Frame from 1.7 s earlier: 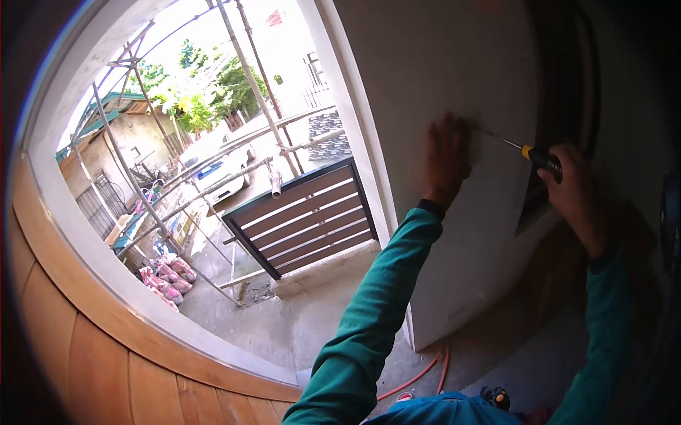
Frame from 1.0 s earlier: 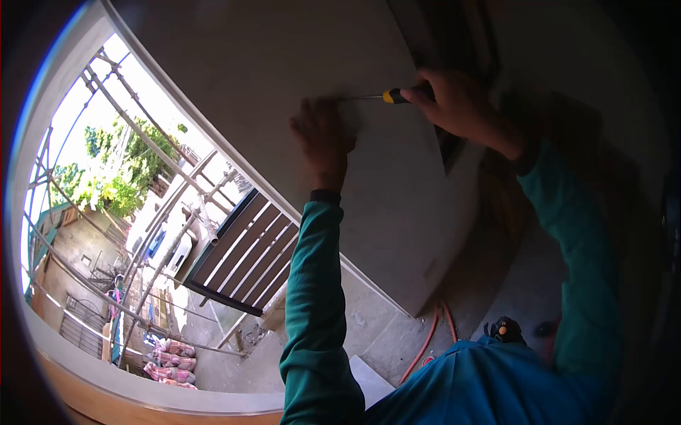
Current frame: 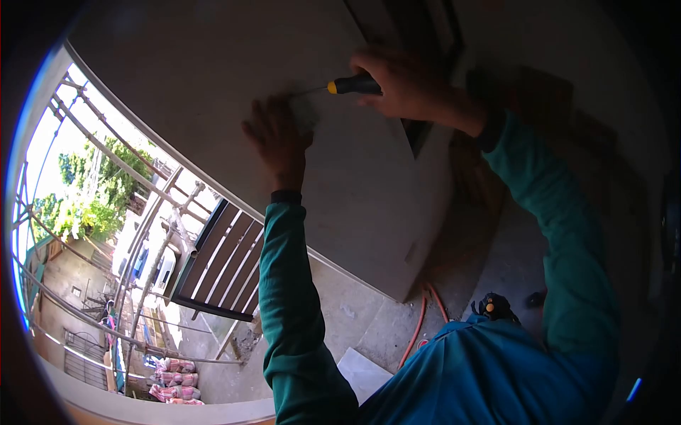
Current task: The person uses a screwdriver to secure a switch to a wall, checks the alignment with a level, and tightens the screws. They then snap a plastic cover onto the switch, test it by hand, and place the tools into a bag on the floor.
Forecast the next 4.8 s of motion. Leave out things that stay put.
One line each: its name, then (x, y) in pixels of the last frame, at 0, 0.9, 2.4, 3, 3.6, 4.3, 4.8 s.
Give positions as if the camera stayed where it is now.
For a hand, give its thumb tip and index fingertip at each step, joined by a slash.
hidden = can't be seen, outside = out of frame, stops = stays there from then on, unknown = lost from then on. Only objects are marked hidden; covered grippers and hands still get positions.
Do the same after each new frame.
black and yellow screwdriver: (335, 86) (338, 87) (332, 83) (334, 86) (335, 86) (338, 84) (354, 85)
right hand: (361, 97)/(361, 69) (359, 93)/(364, 70) (348, 88)/(354, 65) (349, 93)/(358, 71) (350, 91)/(353, 63) (361, 95)/(362, 70) (379, 88)/(383, 67)

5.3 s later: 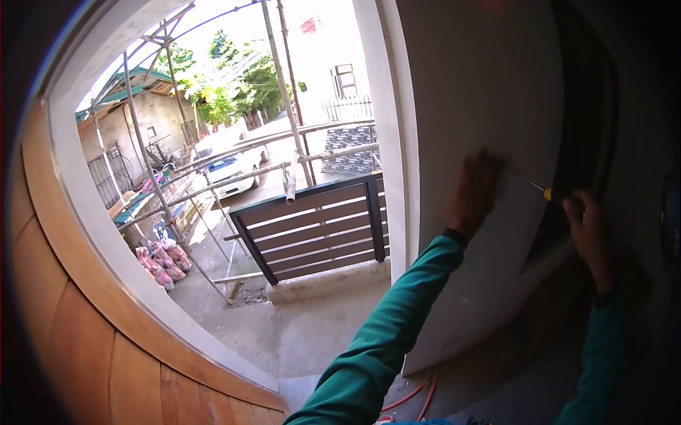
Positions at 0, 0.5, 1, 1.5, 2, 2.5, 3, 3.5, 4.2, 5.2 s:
black and yellow screwdriver: (549, 194) (549, 197) (552, 195) (541, 189) (535, 188) stops
right hand: (563, 213)/(575, 198) (561, 216)/(572, 200) (565, 209)/(577, 194) (551, 207)/(563, 194) (544, 203)/(556, 193) (548, 210)/(559, 197) (541, 203)/(554, 191) (544, 198)/(556, 185) stops

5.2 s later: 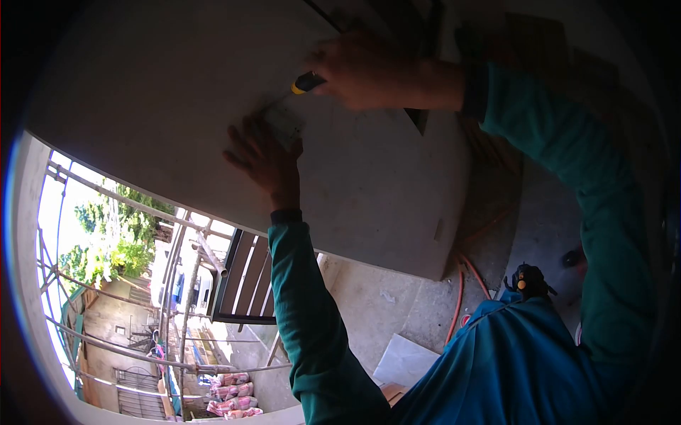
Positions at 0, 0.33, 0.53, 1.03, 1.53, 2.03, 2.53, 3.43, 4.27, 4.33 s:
right hand: (314, 91)/(319, 70) (325, 91)/(322, 71) (320, 90)/(321, 69) (330, 94)/(330, 69) (325, 93)/(316, 66) (331, 89)/(326, 68) (316, 94)/(307, 69) (324, 93)/(315, 74) stops

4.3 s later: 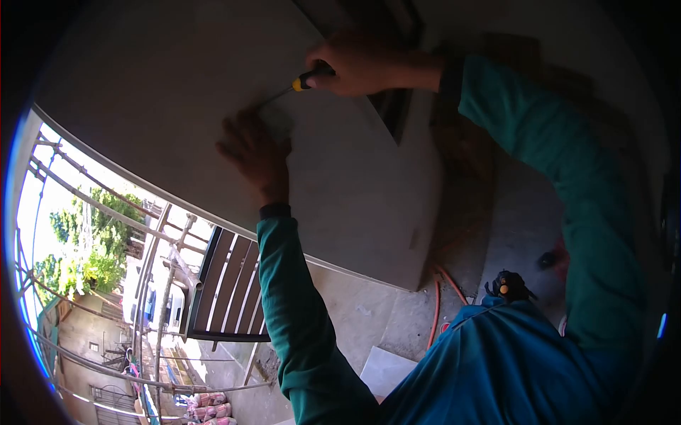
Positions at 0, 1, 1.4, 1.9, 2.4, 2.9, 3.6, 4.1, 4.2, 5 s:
black and yellow screwdriver: (300, 84) (318, 63) (560, 246) (607, 373) (565, 339) (549, 321) (567, 311) (596, 262) (582, 251) (414, 163)
orange and black spirit level: hidden hidden hidden (560, 295) (560, 295) (555, 296) (555, 291) (561, 262) (544, 261) (396, 189)
left hand: (287, 140)/(251, 112) (397, 313)/(383, 311) (381, 342)/(378, 340) (426, 285)/(424, 282) (479, 374)/(475, 364) (503, 385)/(494, 377) (529, 323)/(522, 320) (520, 254)/(521, 253) (494, 259)/(501, 258) (408, 194)/(384, 197)
right hand: (317, 87)/(318, 71) (351, 80)/(347, 63) (563, 255)/(564, 254) (606, 364)/(608, 364) (564, 318)/(563, 322) (543, 303)/(544, 304) (557, 303)/(559, 303) (596, 263)/(573, 259) (582, 263)/(561, 251) (391, 169)/(390, 165)

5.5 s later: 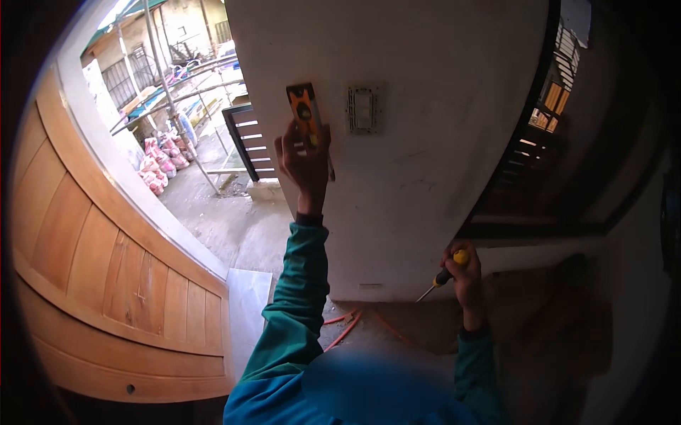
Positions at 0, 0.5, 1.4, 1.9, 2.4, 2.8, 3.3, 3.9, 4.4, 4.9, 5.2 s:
black and yellow screwdriver: (441, 279) (463, 287) (494, 169) (475, 119) (458, 116) (460, 117) (474, 274) (418, 142) (411, 140) (396, 130) (396, 127)
orange and black spirit level: (313, 134) (328, 101) (335, 108) (333, 106) (338, 107) stops
left hand: (327, 131)/(300, 121) (341, 109)/(311, 95) (348, 123)/(325, 98) (349, 121)/(325, 95) (359, 126)/(333, 98) (354, 122)/(329, 95) (355, 124)/(331, 97) (361, 126)/(335, 96) (364, 123)/(336, 94) stops
right hand: (449, 261)/(455, 253) (475, 276)/(482, 270) (490, 171)/(493, 163) (472, 112)/(477, 113) (450, 104)/(461, 106) (449, 109)/(464, 109) (462, 278)/(479, 267) (434, 172)/(437, 144) (431, 167)/(432, 138) (413, 162)/(410, 131) (414, 159)/(411, 129)

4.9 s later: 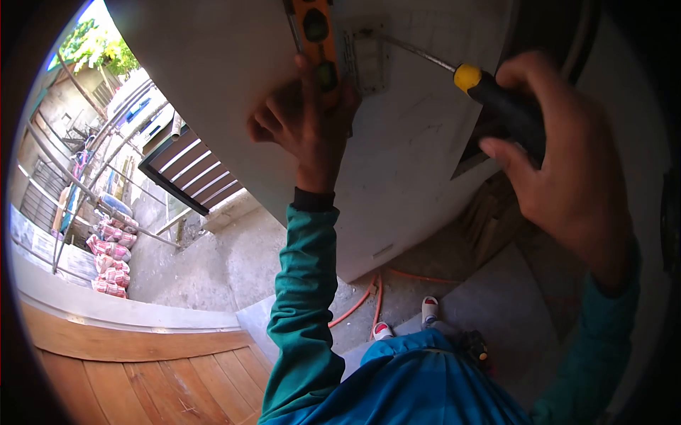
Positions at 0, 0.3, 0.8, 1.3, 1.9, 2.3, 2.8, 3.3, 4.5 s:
right hand: (510, 120)/(504, 79) (510, 116)/(509, 77) (512, 135)/(510, 91) (503, 129)/(505, 89) (501, 132)/(506, 87) (510, 132)/(515, 90) (505, 134)/(511, 94) (511, 127)/(514, 96) (505, 119)/(503, 82)

